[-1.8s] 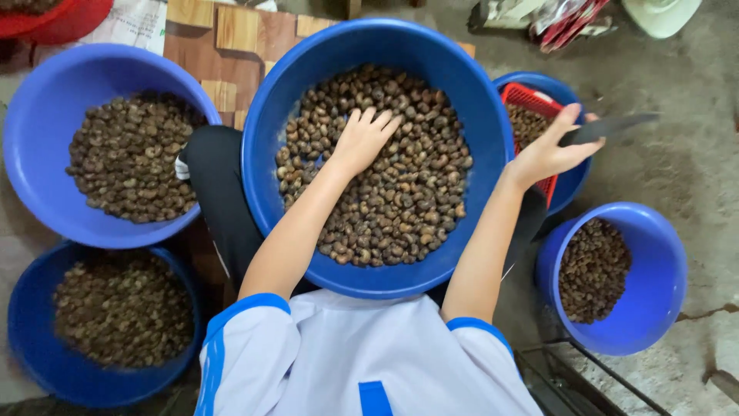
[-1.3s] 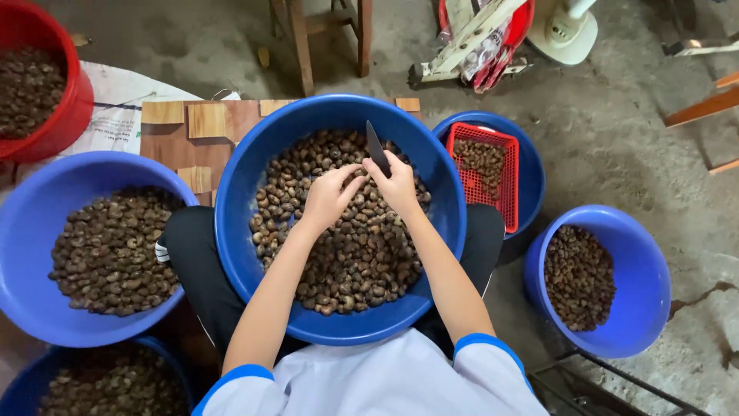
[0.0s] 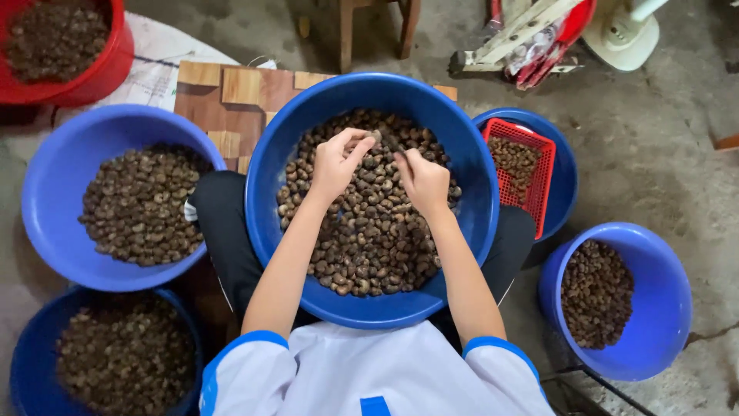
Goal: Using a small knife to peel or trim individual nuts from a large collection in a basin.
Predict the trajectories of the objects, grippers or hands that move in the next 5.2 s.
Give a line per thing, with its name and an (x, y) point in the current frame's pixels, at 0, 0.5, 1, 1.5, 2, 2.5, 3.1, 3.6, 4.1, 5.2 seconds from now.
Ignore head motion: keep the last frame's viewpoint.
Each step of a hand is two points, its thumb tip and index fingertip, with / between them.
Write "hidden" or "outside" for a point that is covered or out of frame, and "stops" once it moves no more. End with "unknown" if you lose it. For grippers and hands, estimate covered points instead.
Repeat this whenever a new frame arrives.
small dark knife: (394, 146) (407, 139) (413, 144) (394, 150) (397, 141) (399, 140) (399, 142) (397, 141) (522, 146) (425, 147)
brown nut: (374, 136) (392, 155) (395, 155) (373, 144) (381, 163) (381, 155) (399, 167) (397, 166) hidden hidden
left hand: (373, 142)/(372, 139) (387, 161)/(388, 153) (387, 162)/(396, 168) (375, 153)/(373, 152) (384, 176)/(379, 162) (387, 160)/(384, 157) (398, 177)/(392, 187) (396, 173)/(396, 180) (368, 162)/(346, 143) (365, 171)/(364, 168)
right hand: (397, 154)/(405, 165) (401, 147)/(401, 168) (399, 154)/(393, 154) (396, 158)/(401, 159) (388, 152)/(387, 162) (392, 150)/(387, 160) (399, 148)/(409, 157) (397, 153)/(406, 171) (498, 132)/(524, 141) (421, 155)/(428, 162)

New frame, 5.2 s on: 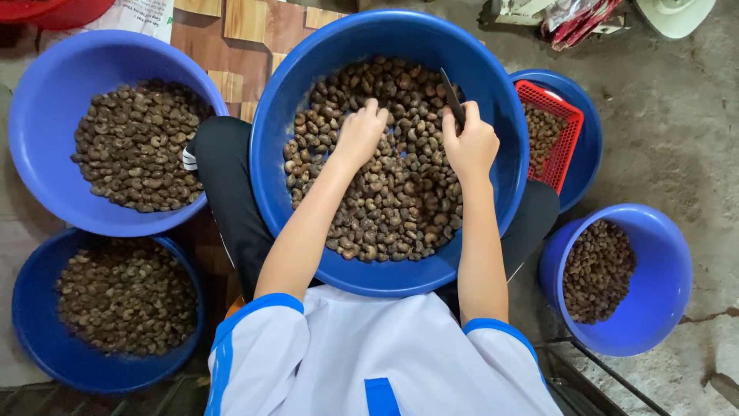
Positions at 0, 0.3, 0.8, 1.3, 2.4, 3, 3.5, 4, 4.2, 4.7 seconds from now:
small dark knife: (454, 101) (442, 104) (421, 102) (438, 99) (436, 98) (424, 88) (431, 92) (421, 102) (416, 104) (430, 88)
brown nut: hidden (415, 122) (407, 104) (422, 127) (409, 108) (409, 89) (420, 110) (407, 99) (400, 98) (410, 104)
left hand: (379, 121)/(378, 117) (417, 133)/(414, 118) (403, 111)/(403, 98) (418, 135)/(421, 122) (410, 115)/(413, 107) (405, 98)/(410, 96) (416, 116)/(424, 103) (412, 110)/(411, 118) (405, 110)/(404, 111) (410, 118)/(403, 114)
right hand: (449, 110)/(455, 119) (427, 114)/(432, 120) (428, 115)/(435, 133) (429, 113)/(425, 131) (437, 105)/(427, 121) (422, 104)/(423, 123) (427, 102)/(421, 124) (421, 109)/(414, 127) (416, 113)/(418, 131) (424, 102)/(420, 111)

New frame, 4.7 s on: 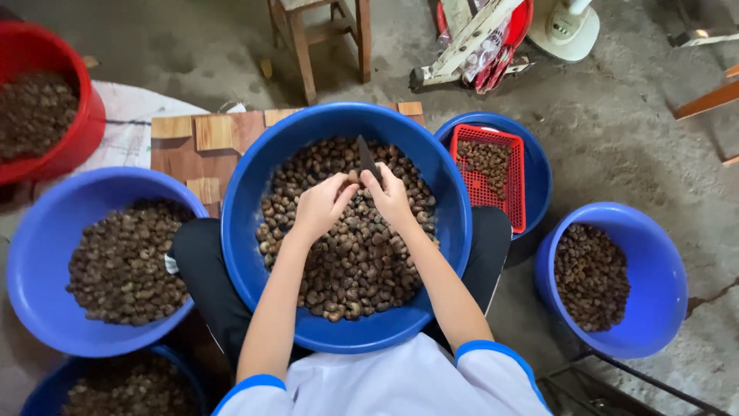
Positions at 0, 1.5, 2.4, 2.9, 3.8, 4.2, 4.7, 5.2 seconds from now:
small dark knife: (368, 161) (394, 174) (383, 164) (381, 170) (358, 182) (367, 173) (371, 168) (362, 178)
brown nut: hidden hidden (363, 180) (366, 183) (341, 171) (342, 171) (358, 195) (332, 171)
left hand: (356, 188)/(351, 185) (354, 207)/(346, 193) (362, 187)/(358, 176) (351, 190)/(356, 179) (333, 173)/(344, 186) (337, 175)/(346, 184) (356, 202)/(357, 189) (332, 182)/(330, 170)
right hand: (365, 172)/(366, 180) (390, 190)/(403, 183) (373, 178)/(373, 178) (363, 187)/(364, 182) (360, 185)/(367, 192) (368, 180)/(376, 191) (366, 182)/(366, 194) (364, 188)/(370, 193)

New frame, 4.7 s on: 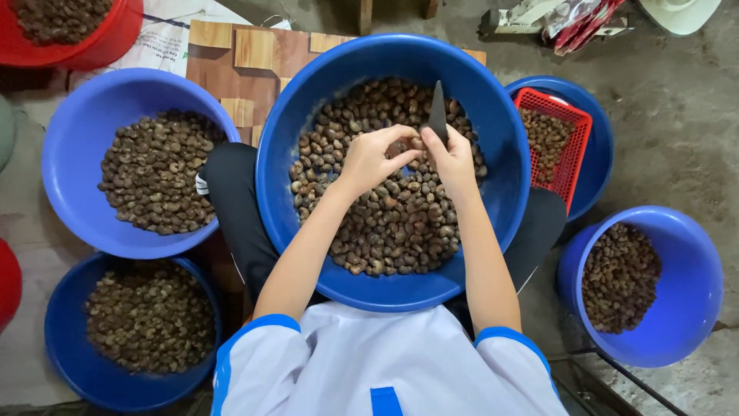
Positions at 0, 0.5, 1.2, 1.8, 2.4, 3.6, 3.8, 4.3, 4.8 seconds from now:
small dark knife: (438, 114) (424, 124) (433, 117) (423, 125) (431, 104) (440, 120) (447, 117) (427, 130) (433, 127)
brown nut: (417, 142) (396, 110) (410, 140) (402, 130) (416, 135) (419, 136) (415, 133) (408, 124) (415, 130)
left hand: (414, 151)/(418, 136) (394, 122)/(394, 108) (412, 147)/(414, 134) (401, 132)/(391, 147) (412, 145)/(413, 139) (412, 143)/(422, 156) (408, 137)/(415, 158) (404, 129)/(401, 153) (413, 138)/(405, 155)
right hand: (428, 130)/(424, 143) (425, 136)/(429, 143) (425, 133)/(420, 149) (425, 132)/(437, 151) (429, 120)/(421, 125) (426, 139)/(424, 134) (433, 133)/(429, 130) (426, 135)/(435, 148) (427, 134)/(440, 149)

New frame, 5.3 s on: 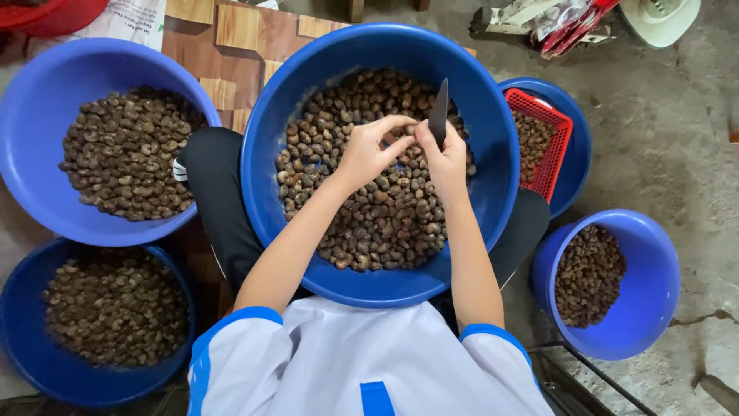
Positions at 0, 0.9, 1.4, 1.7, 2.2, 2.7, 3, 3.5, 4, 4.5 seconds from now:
small dark knife: (439, 116) (432, 112) (434, 118) (421, 123) (436, 109) (600, 133) (569, 111) (491, 102) (459, 107) (444, 110)
left hand: (411, 135)/(416, 121) (401, 131)/(406, 118) (414, 141)/(421, 130) (407, 131)/(403, 134) (411, 143)/(407, 140) (434, 234)/(446, 220) (411, 162)/(410, 154) (383, 156)/(385, 139) (395, 172)/(389, 162) (425, 141)/(426, 131)
right hand: (423, 125)/(417, 130) (431, 119)/(427, 136) (420, 132)/(414, 140) (422, 132)/(420, 148) (429, 123)/(429, 122) (578, 120)/(579, 118) (552, 107)/(549, 107) (479, 106)/(482, 108) (450, 117)/(456, 119) (434, 125)/(432, 133)

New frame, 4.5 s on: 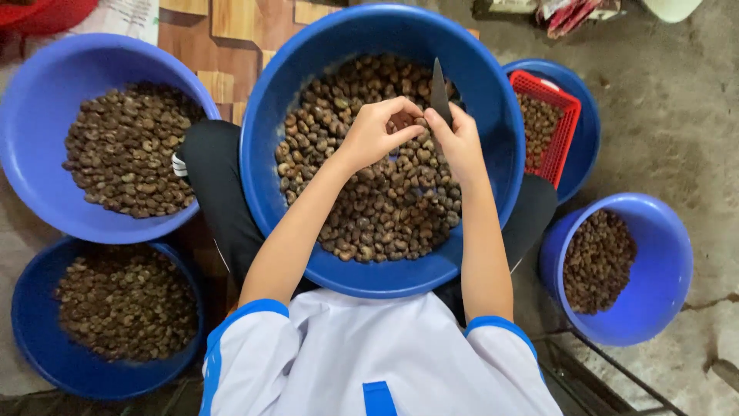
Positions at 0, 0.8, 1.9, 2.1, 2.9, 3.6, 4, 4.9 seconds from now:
small dark knife: (439, 95) (422, 101) (420, 104) (428, 93) (426, 96) (406, 107) (410, 97) (448, 95)
brown nut: (421, 121) (405, 91) (413, 94) (396, 84) (410, 115) (391, 98) (398, 100) hidden
left hand: (420, 129)/(421, 118) (398, 99)/(407, 112) (403, 102)/(409, 89) (392, 93)/(393, 81) (405, 118)/(409, 107) (397, 111)/(389, 116) (400, 104)/(394, 109) (393, 136)/(390, 124)
right hand: (429, 111)/(427, 119) (429, 109)/(426, 129) (425, 112)/(421, 126) (434, 108)/(437, 123) (421, 114)/(405, 121) (415, 115)/(423, 122) (415, 109)/(421, 128) (439, 107)/(439, 113)

